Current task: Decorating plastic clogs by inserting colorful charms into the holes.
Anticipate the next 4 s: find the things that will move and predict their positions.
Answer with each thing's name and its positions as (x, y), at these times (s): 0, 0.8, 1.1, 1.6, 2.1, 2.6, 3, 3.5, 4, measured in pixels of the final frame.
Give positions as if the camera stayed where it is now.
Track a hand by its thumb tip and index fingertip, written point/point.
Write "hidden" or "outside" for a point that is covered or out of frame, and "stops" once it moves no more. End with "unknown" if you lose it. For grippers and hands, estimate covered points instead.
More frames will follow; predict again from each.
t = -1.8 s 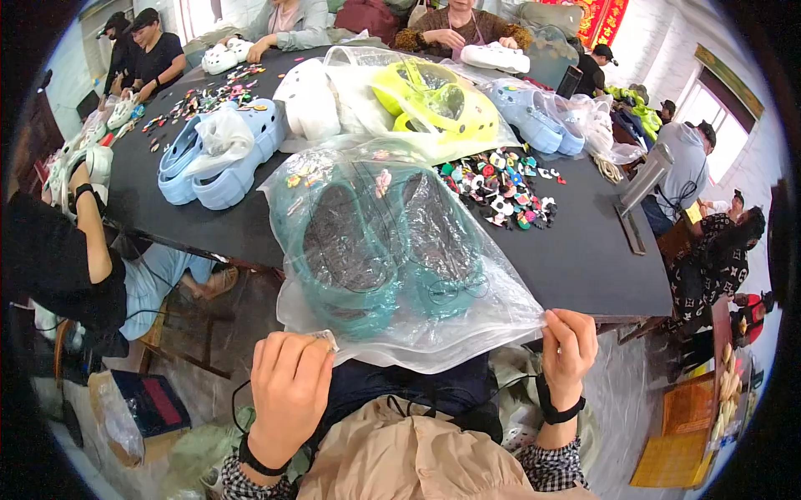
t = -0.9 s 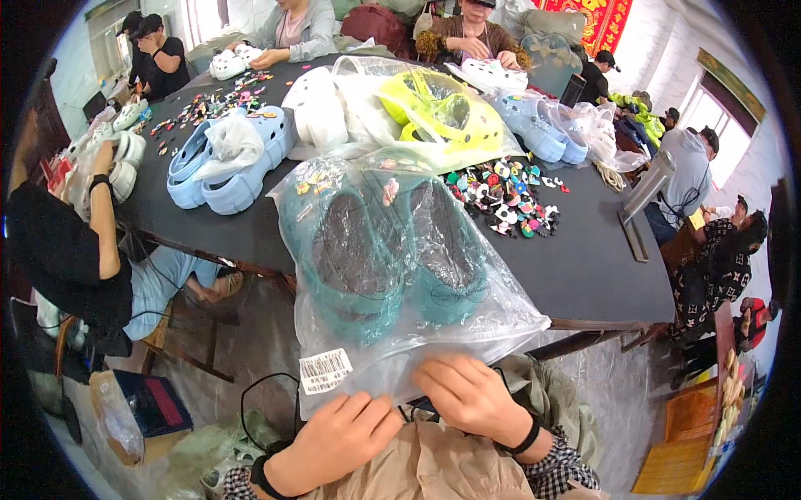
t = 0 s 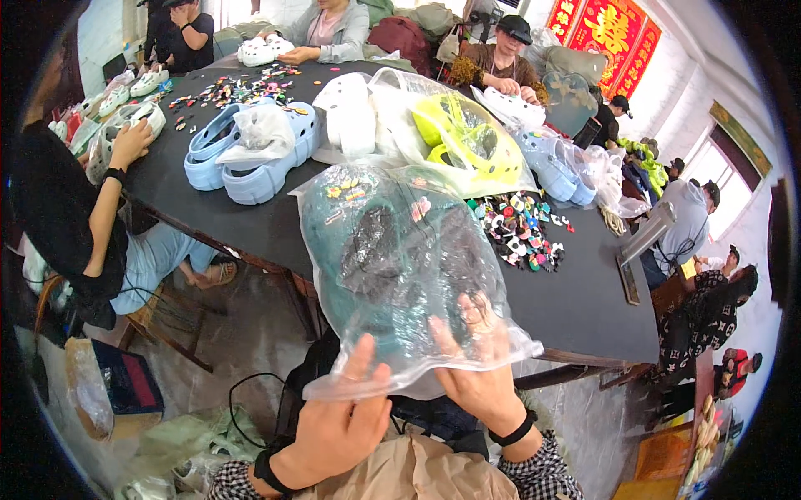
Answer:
translucent plastic bag: (403, 281) (392, 303) (402, 302) (404, 298) (371, 215) (199, 198) (185, 202) (153, 196) (248, 235)
teal clog: (360, 250) (349, 304) (353, 325) (356, 339) (391, 323) (424, 328) (384, 247) (375, 199) (375, 199)
teal clog: (453, 256) (436, 263) (441, 279) (436, 285) (479, 243) (499, 267) (474, 234) (459, 217) (459, 217)
pink flower charm: (421, 209) (408, 263) (410, 284) (405, 307) (455, 290) (478, 258) (436, 206) (435, 194) (435, 181)
purple cartoon character charm: hidden (393, 218) (390, 238) (383, 260) (419, 231) (463, 225) (444, 182) hidden hidden
white and red charm: hidden (413, 209) (410, 226) (403, 245) (442, 209) (475, 218) hidden hidden hidden
blue and white cartoon charm: hidden (426, 227) (426, 244) (420, 267) (469, 236) (491, 229) hidden hidden hidden
rainbow balloon charm: hidden (347, 285) (352, 312) (358, 341) (399, 341) (426, 316) (393, 186) hidden hidden
left hand: (381, 396)/(390, 361) (252, 301)/(251, 271) (313, 204)/(307, 183) (358, 202)/(368, 217) (229, 84)/(250, 83) (81, 149)/(99, 136) (45, 184)/(51, 168) (21, 239)/(29, 200) (91, 147)/(85, 74)
right hand: (437, 356)/(428, 322) (457, 381)/(438, 373) (468, 384)/(450, 381) (465, 387)/(451, 386) (526, 366)/(508, 357) (524, 359)/(528, 352) (424, 335)/(437, 298) (409, 274)/(431, 186) (343, 360)/(313, 321)

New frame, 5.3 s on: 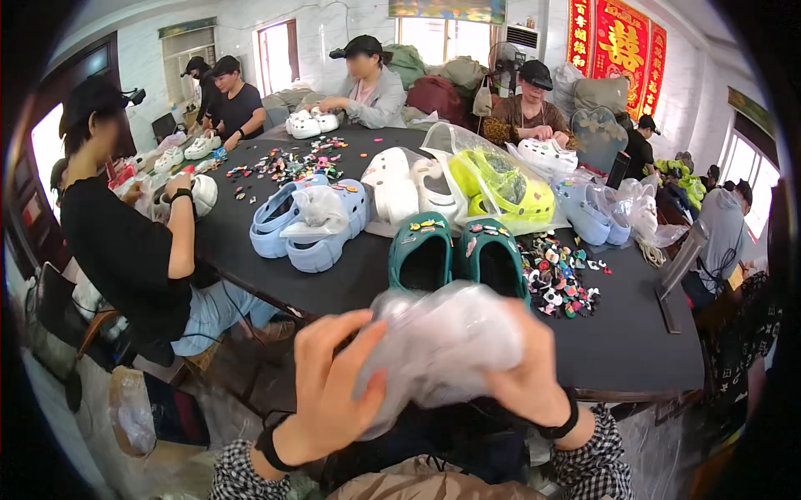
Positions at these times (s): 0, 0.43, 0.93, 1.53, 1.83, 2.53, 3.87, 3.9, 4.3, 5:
translucent plastic bag: (438, 350) (429, 378) (421, 385) (539, 272) (423, 275) (426, 276) (434, 295) (431, 300) (426, 316) (430, 318)
teal clog: (421, 254) (421, 254) (421, 254) (421, 254) (409, 267) (408, 272) (415, 291) (413, 294) (406, 301) (406, 296)
rainbow balloon charm: hidden hidden hidden hidden hidden hidden (427, 249) (426, 252) (409, 266) (413, 271)
left hand: (372, 381)/(379, 341) (436, 458)/(388, 374) (408, 420)/(389, 368) (474, 342)/(461, 288) (444, 340)/(443, 308) (442, 330)/(442, 302) (446, 378)/(449, 349) (443, 382)/(446, 355) (437, 383)/(432, 355) (452, 349)/(426, 305)
right hand: (470, 368)/(466, 310) (435, 405)/(413, 391) (463, 456)/(478, 392) (577, 304)/(544, 267) (460, 280)/(440, 272) (429, 290)/(404, 261) (442, 268)/(447, 242) (440, 281)/(449, 250) (440, 305)/(432, 273) (443, 320)/(449, 291)

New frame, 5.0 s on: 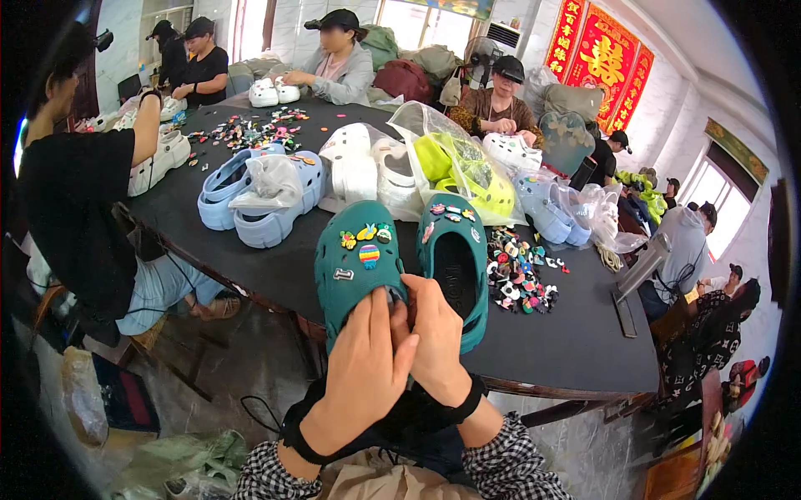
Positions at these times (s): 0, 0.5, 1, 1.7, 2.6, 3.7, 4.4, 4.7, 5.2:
translucent plastic bag: (386, 306) (380, 319) (376, 331) hidden hidden hidden hidden hidden hidden
teal clog: (359, 281) (364, 268) (358, 275) (362, 310) (367, 313) (362, 308) (365, 304) stops
teal clog: (453, 269) (453, 269) (437, 278) (442, 322) (451, 330) (457, 345) (453, 335) stops
pink flower charm: (428, 232) (428, 232) (407, 240) (417, 315) (417, 335) (450, 360) hidden hidden hidden
purple cartoon character charm: (437, 209) (437, 209) (418, 210) (440, 276) (448, 297) hidden (460, 286) (456, 289) (463, 294)
white and red charm: (453, 210) (453, 210) (438, 208) (464, 281) (472, 304) hidden (484, 295) stops
blue and white cartoon charm: (453, 217) (453, 217) (437, 220) (457, 304) (460, 330) hidden (472, 317) (468, 320) (476, 325)
rainbow balloon charm: (369, 255) (367, 246) (349, 253) (364, 295) (378, 301) (362, 293) (365, 283) stops
left hand: (409, 341)/(382, 293) (403, 320)/(378, 275) (391, 337)/(362, 289) (413, 377)/(385, 339) (409, 376)/(393, 350) (416, 370)/(374, 334) (409, 360)/(373, 323) stops
right hand: (398, 309)/(407, 278) (399, 321)/(406, 270) (439, 367)/(438, 352) (412, 426)/(412, 421) (422, 438)/(416, 429) (451, 355)/(457, 350) (543, 245)/(540, 227) (485, 276)/(478, 254) (462, 295)/(465, 291)

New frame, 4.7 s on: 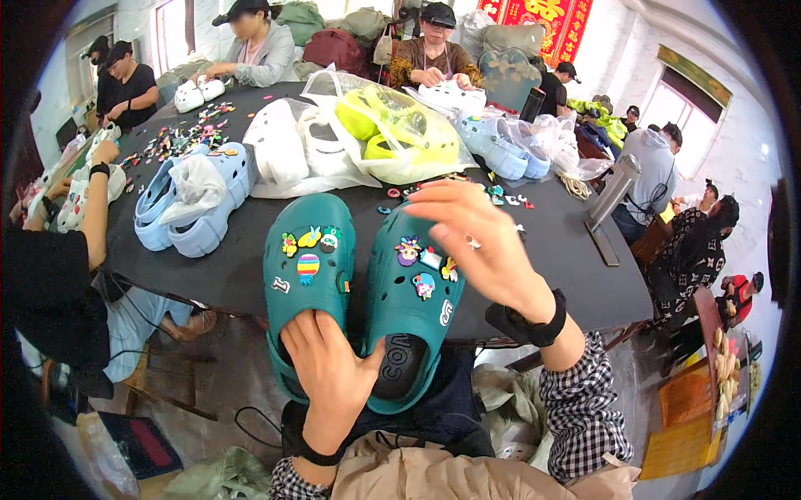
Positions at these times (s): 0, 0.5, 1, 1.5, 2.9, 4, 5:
teal clog: (309, 287) (314, 285) (311, 282) (311, 279) (320, 264) stops
blue and white cartoon charm: (423, 285) (435, 290) (418, 269) (416, 263) hidden hidden hidden
rainbow balloon charm: (308, 267) (314, 265) (307, 259) (309, 251) (328, 226) stops
left hand: (375, 339)/(326, 305) (380, 340)/(330, 303) (374, 330)/(324, 301) (370, 321)/(321, 290) (433, 255)/(409, 217) (429, 250)/(431, 222) (440, 218)/(434, 211)
right hand: (435, 230)/(421, 207) (413, 257)/(416, 252) (436, 202)/(439, 202) (407, 268)/(393, 248) (443, 231)/(435, 215) (443, 269)/(433, 233) (461, 230)/(458, 194)

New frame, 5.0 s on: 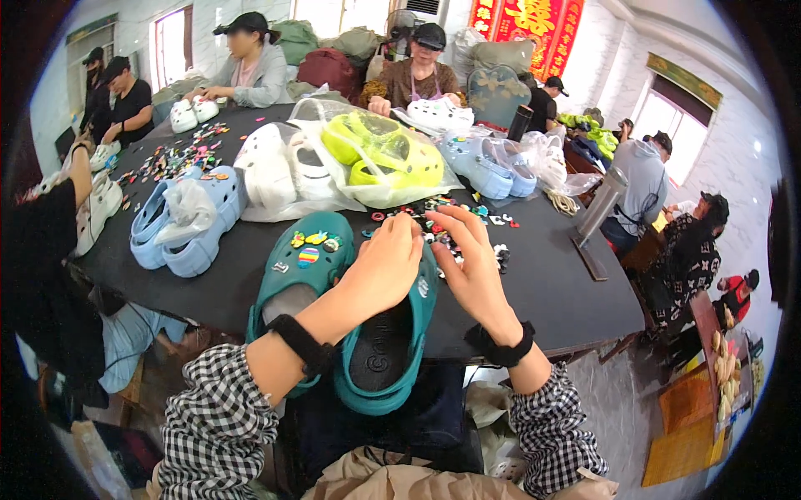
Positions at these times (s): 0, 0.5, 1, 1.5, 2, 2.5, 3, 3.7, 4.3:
translucent plastic bag: (288, 304) (288, 304) (290, 332) (291, 328) (292, 307) (309, 321) (313, 318) (313, 319) (295, 311)
teal clog: (298, 287) (298, 287) (291, 310) (292, 312) (294, 302) (306, 303) (305, 307) (301, 311) (296, 305)
rainbow balloon charm: (308, 256) hidden hidden hidden hidden (323, 247) (330, 252) (328, 252) (339, 260)
left hand: (416, 242)/(411, 235) (310, 242)/(325, 216) (312, 290)/(311, 242) (297, 286)/(308, 245) (293, 265)/(296, 234) (307, 280)/(314, 240) (313, 270)/(309, 234) (309, 264)/(317, 224) (298, 254)/(311, 222)
right hand: (437, 253)/(434, 219) (376, 286)/(368, 259) (342, 288)/(327, 255) (344, 283)/(344, 279) (338, 308)/(341, 305) (409, 207)/(419, 198) (340, 255)/(326, 241) (336, 257)/(329, 247) (342, 263)/(341, 254)

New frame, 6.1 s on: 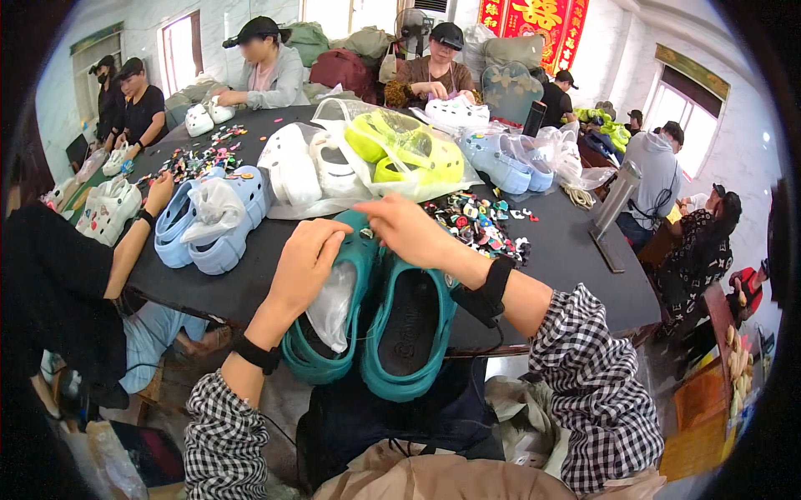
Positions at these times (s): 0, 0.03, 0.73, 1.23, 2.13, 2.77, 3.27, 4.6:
translucent plastic bag: (332, 306) (331, 306) (326, 304) (331, 310) (324, 280) (325, 289) (323, 303) (256, 260)
teal clog: (332, 300) (331, 299) (328, 299) (329, 301) (327, 282) (333, 279) (336, 286) (280, 241)
teal clog: (409, 319) (409, 319) (409, 319) (409, 319) (409, 319) (414, 311) (420, 308) (350, 263)
left hand: (341, 237)/(344, 231) (342, 238)/(344, 231) (338, 234)/(331, 222) (336, 237)/(348, 207) (385, 333)/(358, 301) (384, 327)/(368, 310) (372, 347)/(364, 326) (300, 295)/(289, 277)
right hand: (372, 226)/(365, 218) (370, 231)/(360, 221) (373, 229)/(379, 223) (354, 235)/(344, 220) (366, 238)/(352, 222) (389, 219)/(386, 197) (494, 233)/(488, 203) (476, 232)/(462, 218)

